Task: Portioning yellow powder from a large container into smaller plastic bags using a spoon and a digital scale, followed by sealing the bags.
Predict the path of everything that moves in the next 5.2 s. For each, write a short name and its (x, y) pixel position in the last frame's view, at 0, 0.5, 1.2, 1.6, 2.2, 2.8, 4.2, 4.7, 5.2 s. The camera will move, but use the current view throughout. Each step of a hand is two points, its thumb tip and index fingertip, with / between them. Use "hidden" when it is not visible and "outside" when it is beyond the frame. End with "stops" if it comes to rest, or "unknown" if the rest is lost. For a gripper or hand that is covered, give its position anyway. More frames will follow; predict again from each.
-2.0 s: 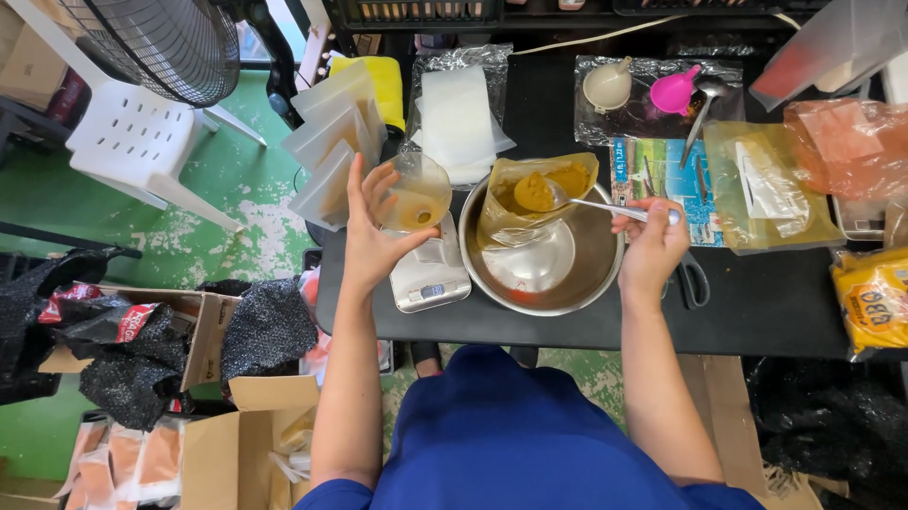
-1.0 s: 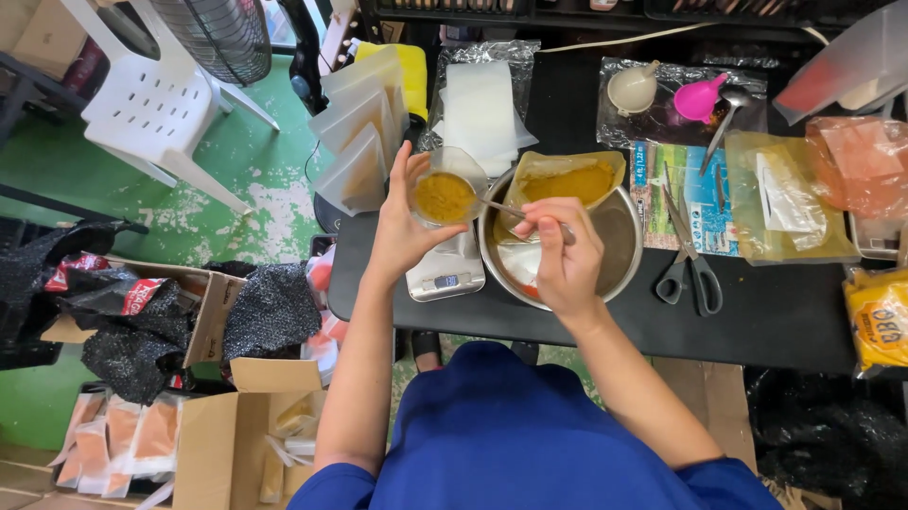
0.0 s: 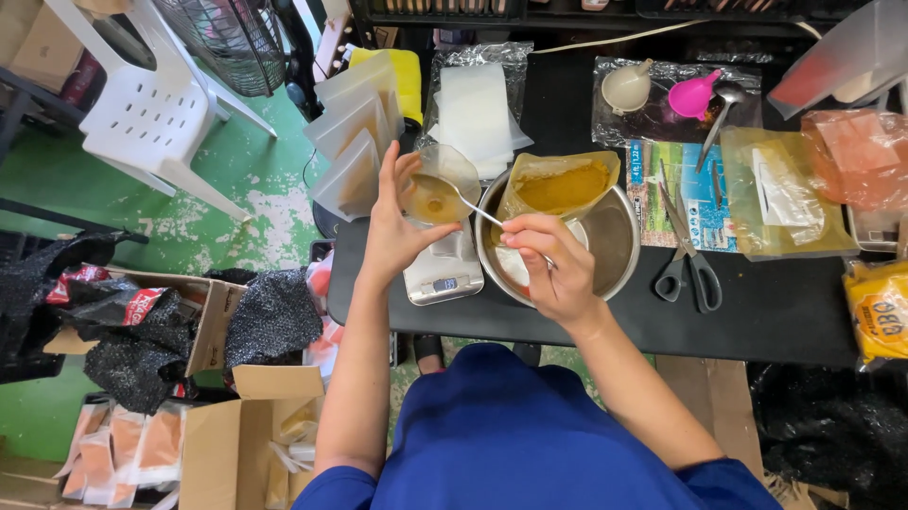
metal spoon: (482, 213) (635, 181) (589, 200) (623, 198) (482, 215) (611, 181) (624, 199) (513, 205) (523, 189)
right hand: (522, 246)/(503, 242) (707, 193)/(678, 191) (644, 191)/(626, 190) (703, 199)/(687, 195) (497, 244)/(486, 243) (663, 190)/(641, 187) (705, 207)/(692, 199) (569, 197)/(552, 203) (601, 185)/(580, 185)

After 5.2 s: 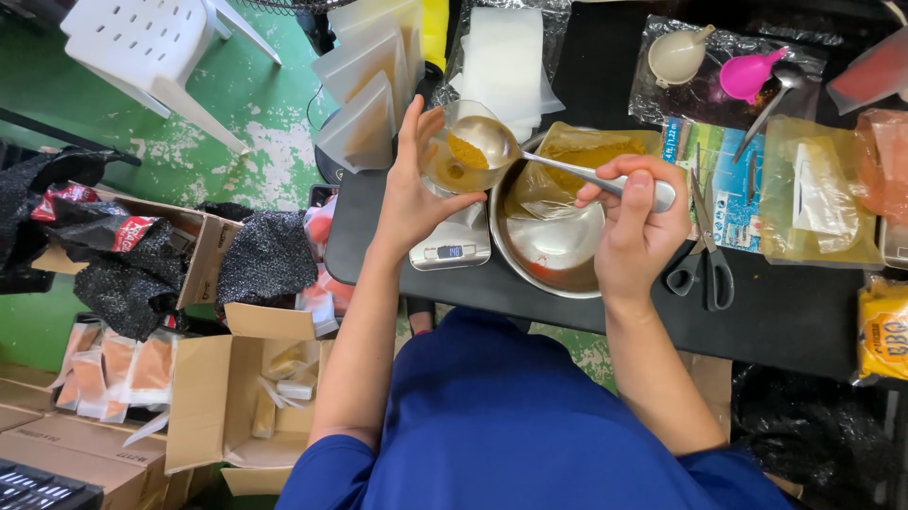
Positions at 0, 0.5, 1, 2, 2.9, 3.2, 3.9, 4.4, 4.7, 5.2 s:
metal spoon: (556, 164) (553, 168) (547, 170) (550, 172) (536, 179) (587, 177) (661, 205) (650, 187) (635, 192) (612, 199)
clear plastic funnel: (463, 150) (463, 151) (464, 150) (463, 151) (464, 147) (501, 127) (607, 156) (575, 248) (574, 237) (574, 237)
small zip pouch with yellow powder: (467, 202) (467, 202) (467, 202) (467, 202) (467, 202) (467, 202) (467, 202) (467, 202) (467, 202) (452, 184)
left hand: (485, 197)/(413, 95) (486, 199)/(413, 95) (486, 200)/(413, 98) (486, 201)/(413, 99) (485, 197)/(415, 100) (522, 189)/(459, 70) (633, 210)/(617, 91) (589, 289)/(587, 213) (560, 278)/(544, 236) (420, 161)/(421, 156)
right hand: (647, 172)/(622, 168) (642, 176)/(618, 170) (636, 179)/(612, 175) (642, 182)/(617, 177) (624, 173)/(601, 175) (701, 182)/(678, 184) (717, 268)/(695, 255) (715, 192)/(697, 192) (624, 186)/(623, 178) (485, 198)/(484, 201)

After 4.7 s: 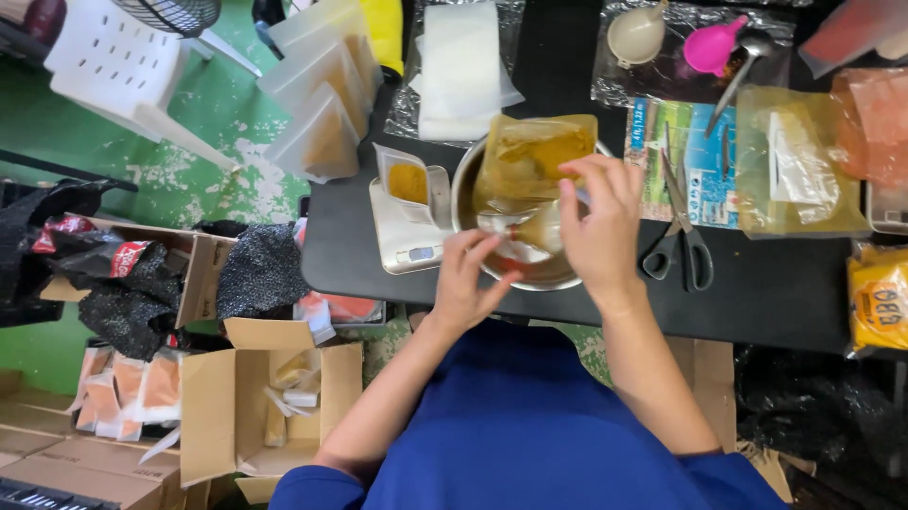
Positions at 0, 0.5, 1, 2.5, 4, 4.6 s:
small zip pouch with yellow powder: (406, 184) (404, 190) (378, 197) (362, 267) (322, 183) (322, 183)
left hand: (520, 275)/(497, 234) (376, 169)/(377, 164) (384, 195)/(387, 192) (333, 236)/(343, 248) (437, 196)/(431, 173) (471, 114)/(467, 110)
right hand: (566, 179)/(563, 171) (440, 200)/(438, 204) (383, 207)/(383, 169) (397, 248)/(407, 249) (461, 252)/(455, 236) (520, 248)/(513, 242)

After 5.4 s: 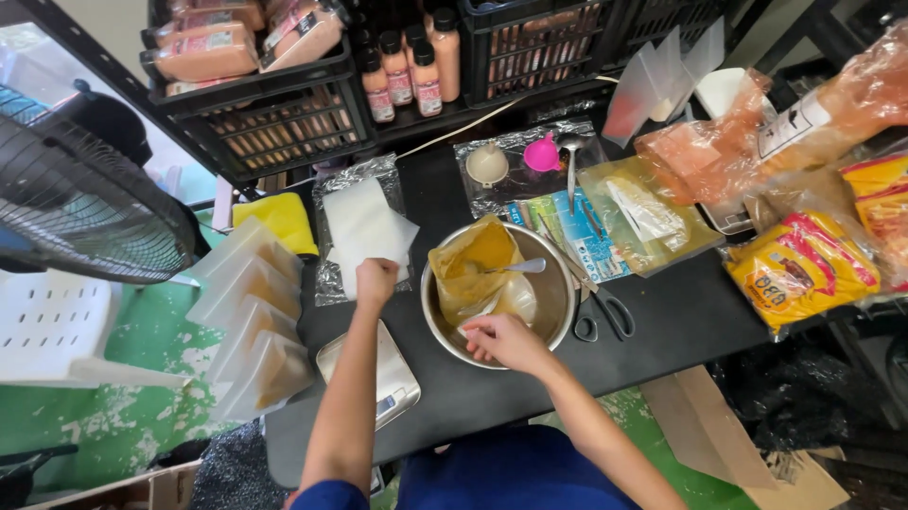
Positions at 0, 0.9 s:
empty translucent zip pouch: (375, 241) (390, 277)
left hand: (395, 266)/(397, 267) (400, 312)/(403, 308)
right hand: (471, 333)/(464, 330) (408, 302)/(404, 311)

